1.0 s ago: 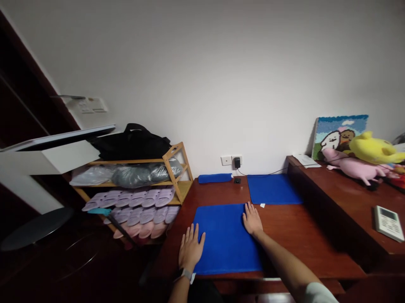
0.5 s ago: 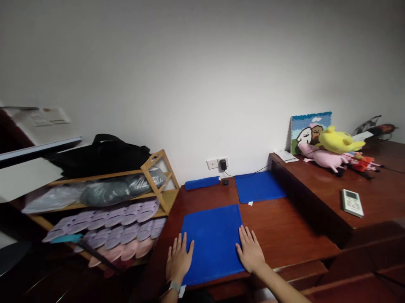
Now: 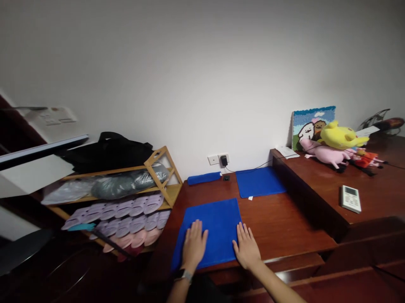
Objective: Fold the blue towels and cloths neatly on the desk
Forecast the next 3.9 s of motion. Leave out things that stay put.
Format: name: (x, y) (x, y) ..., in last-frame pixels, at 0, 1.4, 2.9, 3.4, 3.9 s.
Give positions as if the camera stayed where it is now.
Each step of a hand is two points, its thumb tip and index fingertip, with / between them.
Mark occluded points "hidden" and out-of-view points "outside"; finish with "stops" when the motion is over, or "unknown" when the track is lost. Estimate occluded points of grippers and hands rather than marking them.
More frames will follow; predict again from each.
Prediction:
blue towel: (211, 232) (199, 228) stops
left hand: (208, 232)/(203, 221) (191, 249)/(185, 237) (201, 240)/(200, 227) (192, 243)/(191, 230) (191, 242)/(189, 229)
right hand: (234, 238)/(238, 224) (230, 207)/(234, 199) (229, 209)/(233, 201) (249, 198)/(250, 191) (248, 212)/(250, 202)

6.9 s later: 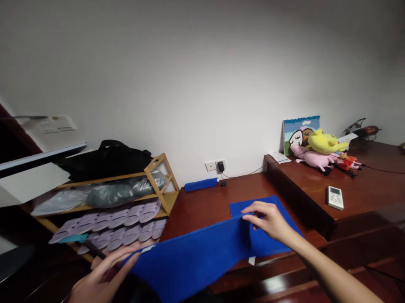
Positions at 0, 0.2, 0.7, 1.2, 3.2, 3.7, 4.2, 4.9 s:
blue towel: (193, 261) (239, 255) (266, 181) (261, 222) (254, 184) stops
blue towel: (201, 184) (201, 184) (201, 184) (201, 184) (201, 184) (201, 184) (198, 183) (211, 222)
left hand: (132, 256)/(134, 248) (181, 242)/(182, 239) (230, 190)/(230, 186) (240, 257)/(243, 252) unknown
right hand: (244, 217)/(241, 215) (280, 209)/(276, 208) (297, 166)/(294, 166) (302, 242)/(299, 241) (247, 192)/(250, 187) (238, 189)/(238, 187) (210, 184)/(212, 185) (224, 250)/(222, 243)

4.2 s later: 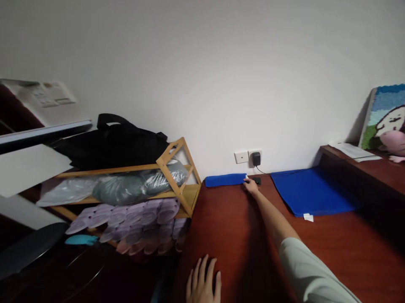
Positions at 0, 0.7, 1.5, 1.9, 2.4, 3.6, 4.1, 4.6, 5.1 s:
blue towel: (226, 179) (278, 276) outside outside hidden outside (332, 291) outside outside
left hand: (213, 279)/(214, 262) (234, 289)/(235, 281) outside outside outside (172, 234)/(178, 220) outside/(192, 293) outside outside
right hand: (240, 181)/(242, 181) outside/(286, 298) outside outside outside outside outside outside (399, 270)/(383, 264)

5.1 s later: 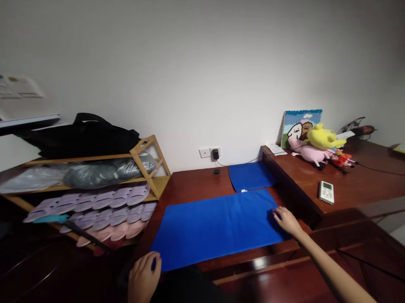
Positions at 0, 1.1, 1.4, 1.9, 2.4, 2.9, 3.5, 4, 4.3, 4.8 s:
left hand: (158, 259)/(160, 256) (179, 214)/(177, 207) (180, 214)/(175, 206) (180, 215)/(176, 206) (180, 214)/(175, 205) (177, 213)/(174, 205) (181, 218)/(177, 208) (182, 217)/(177, 208) (182, 216)/(176, 209) (183, 213)/(180, 205)
right hand: (274, 213)/(272, 214) (262, 196)/(264, 190) (263, 197)/(266, 191) (206, 208)/(206, 198) (259, 201)/(261, 194) (260, 196)/(259, 193) (207, 211)/(207, 202) (269, 199)/(270, 193) (265, 197)/(264, 191) (206, 211)/(206, 202)

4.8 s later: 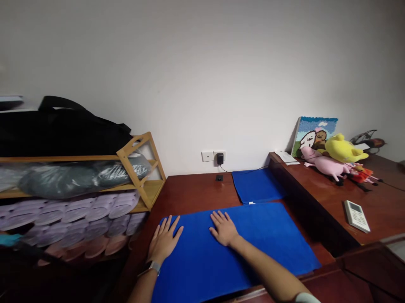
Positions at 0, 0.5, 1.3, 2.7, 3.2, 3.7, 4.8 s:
left hand: (181, 229)/(177, 217) (180, 229)/(175, 217) (197, 260)/(200, 250) (173, 272)/(171, 252) (173, 271)/(170, 251) (178, 233)/(175, 221) (281, 253)/(281, 246)
right hand: (209, 228)/(210, 215) (278, 213)/(276, 205) (222, 264)/(215, 245) (294, 241)/(293, 227) (296, 240)/(295, 227) (212, 231)/(212, 216) (283, 207)/(278, 202)

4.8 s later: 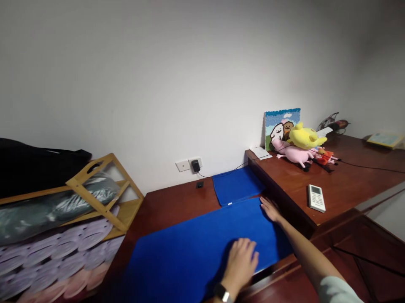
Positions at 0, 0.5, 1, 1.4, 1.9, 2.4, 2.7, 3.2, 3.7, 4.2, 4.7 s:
blue towel: (202, 252) (202, 252) (198, 265) (186, 274) (179, 278) (173, 285) (152, 295) outside (210, 271) (228, 259) (195, 265)
left hand: (253, 252)/(255, 244) (282, 252)/(288, 247) (256, 260)/(253, 261) outside outside outside outside outside outside outside/(154, 295) outside

